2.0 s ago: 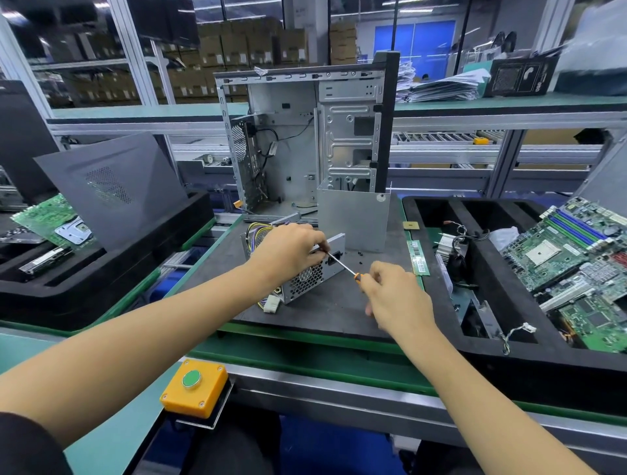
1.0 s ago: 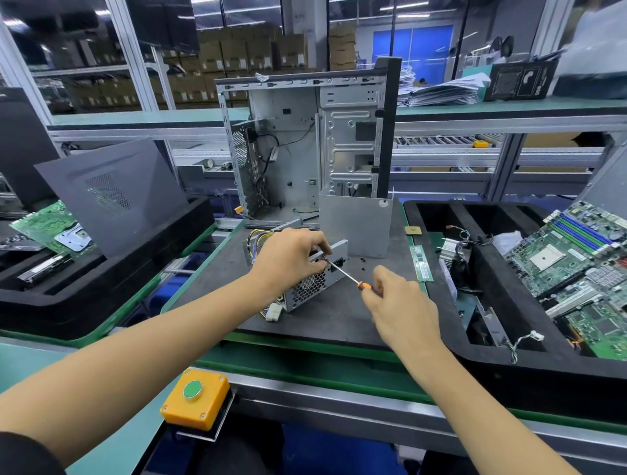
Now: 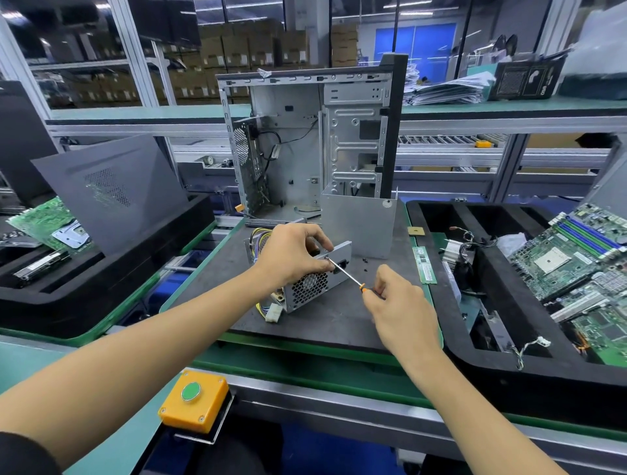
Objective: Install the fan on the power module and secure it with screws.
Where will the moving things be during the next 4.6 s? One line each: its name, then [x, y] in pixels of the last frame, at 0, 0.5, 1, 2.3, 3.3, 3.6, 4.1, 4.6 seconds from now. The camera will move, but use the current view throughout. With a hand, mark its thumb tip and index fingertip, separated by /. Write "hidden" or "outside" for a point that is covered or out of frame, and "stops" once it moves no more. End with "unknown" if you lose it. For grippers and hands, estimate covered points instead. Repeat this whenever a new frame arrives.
orange and black screwdriver: [361, 285] [364, 281] [363, 276] [367, 280] [364, 278] [361, 274] [361, 273] [363, 270]
right hand: [371, 289]/[386, 295] [374, 287]/[374, 294] [382, 286]/[384, 289] [377, 285]/[392, 282] [373, 286]/[387, 284] [389, 290]/[380, 277] [384, 287]/[382, 279] [385, 286]/[386, 274]

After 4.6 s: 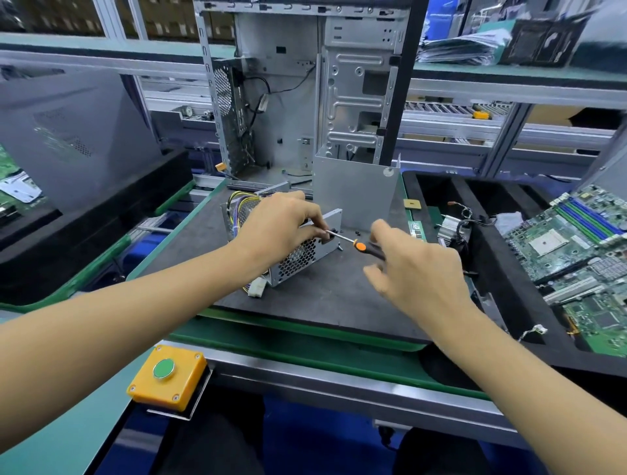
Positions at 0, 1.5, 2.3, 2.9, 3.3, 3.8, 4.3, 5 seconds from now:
orange and black screwdriver: [360, 246] [360, 243] [355, 245] [390, 247] [395, 253] [393, 256] [392, 264] [379, 270]
power module with fan grille: [296, 255] [296, 251] [295, 250] [301, 250] [294, 230] [294, 230] [294, 230] [296, 251]
left hand: [330, 235]/[327, 228] [323, 233]/[319, 226] [325, 235]/[323, 221] [325, 230]/[323, 223] [326, 236]/[329, 237] [352, 241]/[353, 235] [350, 227]/[347, 208] [335, 244]/[354, 225]
right hand: [382, 264]/[385, 251] [382, 267]/[375, 241] [359, 255]/[375, 239] [397, 251]/[413, 254] [397, 255]/[415, 263] [394, 256]/[414, 262] [392, 264]/[412, 275] [380, 270]/[404, 282]

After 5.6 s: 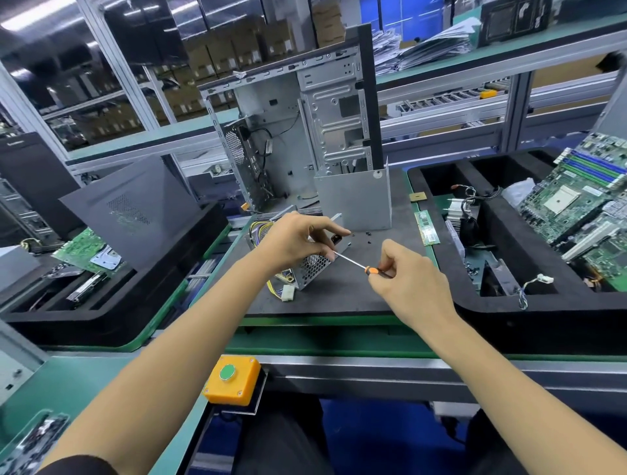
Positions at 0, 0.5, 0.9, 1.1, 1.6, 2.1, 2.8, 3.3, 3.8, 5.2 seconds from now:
orange and black screwdriver: [370, 270] [359, 287] [347, 295] [345, 295] [340, 296] [339, 300] [333, 307] [330, 312] [326, 315] [316, 330]
power module with fan grille: [304, 261] [305, 250] [301, 249] [300, 249] [301, 248] [300, 251] [300, 255] [298, 257] [300, 257] [290, 265]
left hand: [332, 254]/[344, 235] [314, 243]/[309, 216] [286, 261]/[281, 258] [288, 266]/[284, 258] [299, 264]/[287, 256] [297, 264]/[286, 257] [296, 266]/[286, 260] [294, 265]/[285, 260] [289, 268]/[281, 262] [337, 354]/[353, 365]
right hand: [374, 272]/[389, 270] [361, 288]/[377, 286] [350, 293]/[365, 293] [349, 291]/[364, 292] [344, 292]/[353, 293] [353, 304]/[348, 290] [349, 308]/[350, 313] [346, 313]/[348, 314] [336, 315]/[345, 323] [330, 322]/[333, 321]

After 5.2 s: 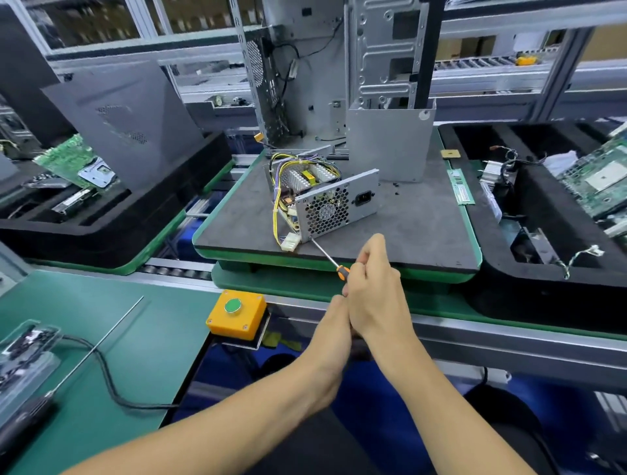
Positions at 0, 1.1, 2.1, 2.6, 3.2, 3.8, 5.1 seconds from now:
orange and black screwdriver: [342, 271] [271, 268] [272, 235] [272, 243] [272, 243] [269, 249] [265, 254]
power module with fan grille: [321, 198] [305, 202] stops
left hand: [356, 300]/[371, 313] [269, 265]/[279, 287] [256, 266]/[258, 247] [268, 247]/[265, 252] [269, 249]/[270, 253] [272, 248]/[258, 245] [265, 247]/[267, 259]
right hand: [360, 265]/[360, 265] [293, 201]/[292, 188] [291, 196]/[295, 201] [294, 199]/[296, 204] [291, 197]/[287, 200] [294, 192]/[286, 193] [292, 200]/[298, 198]

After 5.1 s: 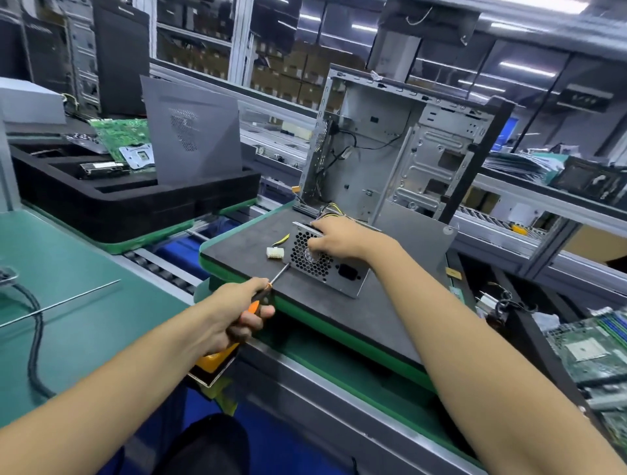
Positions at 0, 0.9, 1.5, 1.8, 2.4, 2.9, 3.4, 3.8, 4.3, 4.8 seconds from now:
orange and black screwdriver: [266, 288] [269, 279] [273, 283] [292, 296] [294, 279] [298, 256] [299, 259] [298, 260] [273, 281] [281, 309]
small screw: hidden hidden hidden hidden hidden [340, 207] [343, 214] [337, 210] [304, 231] [313, 275]
left hand: [269, 281]/[266, 294] [265, 279]/[255, 284] [272, 285]/[259, 287] [292, 303]/[282, 296] [292, 286]/[291, 282] [288, 261]/[305, 247] [288, 263]/[307, 252] [289, 265]/[308, 253] [269, 286]/[277, 275] [277, 312]/[285, 306]
right hand: [311, 251]/[317, 251] [315, 245]/[316, 244] [388, 273]/[384, 268] [380, 279]/[388, 275] [380, 232]/[382, 227] [330, 209]/[342, 221] [333, 215]/[338, 218] [324, 213]/[334, 222] [337, 227]/[342, 217] [339, 252]/[335, 241]

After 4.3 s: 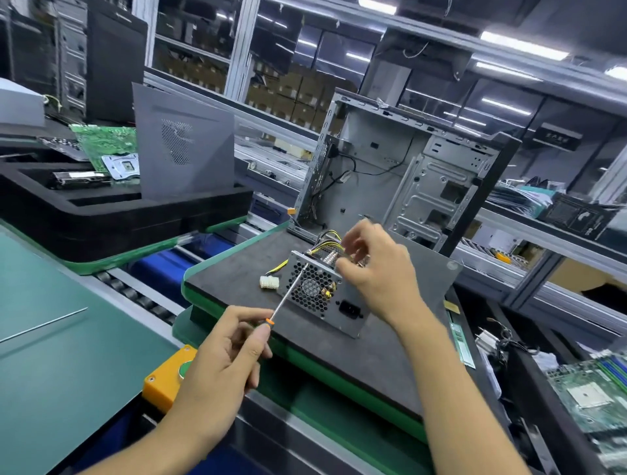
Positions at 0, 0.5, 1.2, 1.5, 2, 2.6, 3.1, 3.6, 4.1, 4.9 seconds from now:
orange and black screwdriver: [269, 321] [276, 352] [274, 368] [274, 366] [275, 360] [277, 365] [305, 343] [302, 346] [285, 344] [257, 340]
power module with fan grille: [323, 287] [323, 287] [319, 297] [318, 299] [317, 300] [316, 300] [316, 300] [316, 300] [316, 300] [305, 295]
small screw: [308, 264] [314, 313] [314, 334] [316, 334] [316, 336] [318, 337] [316, 336] [316, 336] [315, 338] [301, 331]
left hand: [265, 328]/[274, 314] [272, 356]/[281, 349] [268, 365]/[278, 368] [268, 360]/[278, 365] [268, 349]/[270, 355] [285, 362]/[274, 350] [258, 389]/[282, 364] [255, 401]/[275, 366] [256, 359]/[279, 353] [263, 346]/[253, 332]
right hand: [342, 261]/[348, 250] [341, 286]/[337, 273] [337, 294]/[334, 281] [335, 293]/[333, 280] [334, 295]/[334, 282] [334, 295]/[333, 283] [332, 295]/[333, 281] [334, 294]/[333, 281] [335, 295]/[335, 283] [320, 288]/[325, 278]

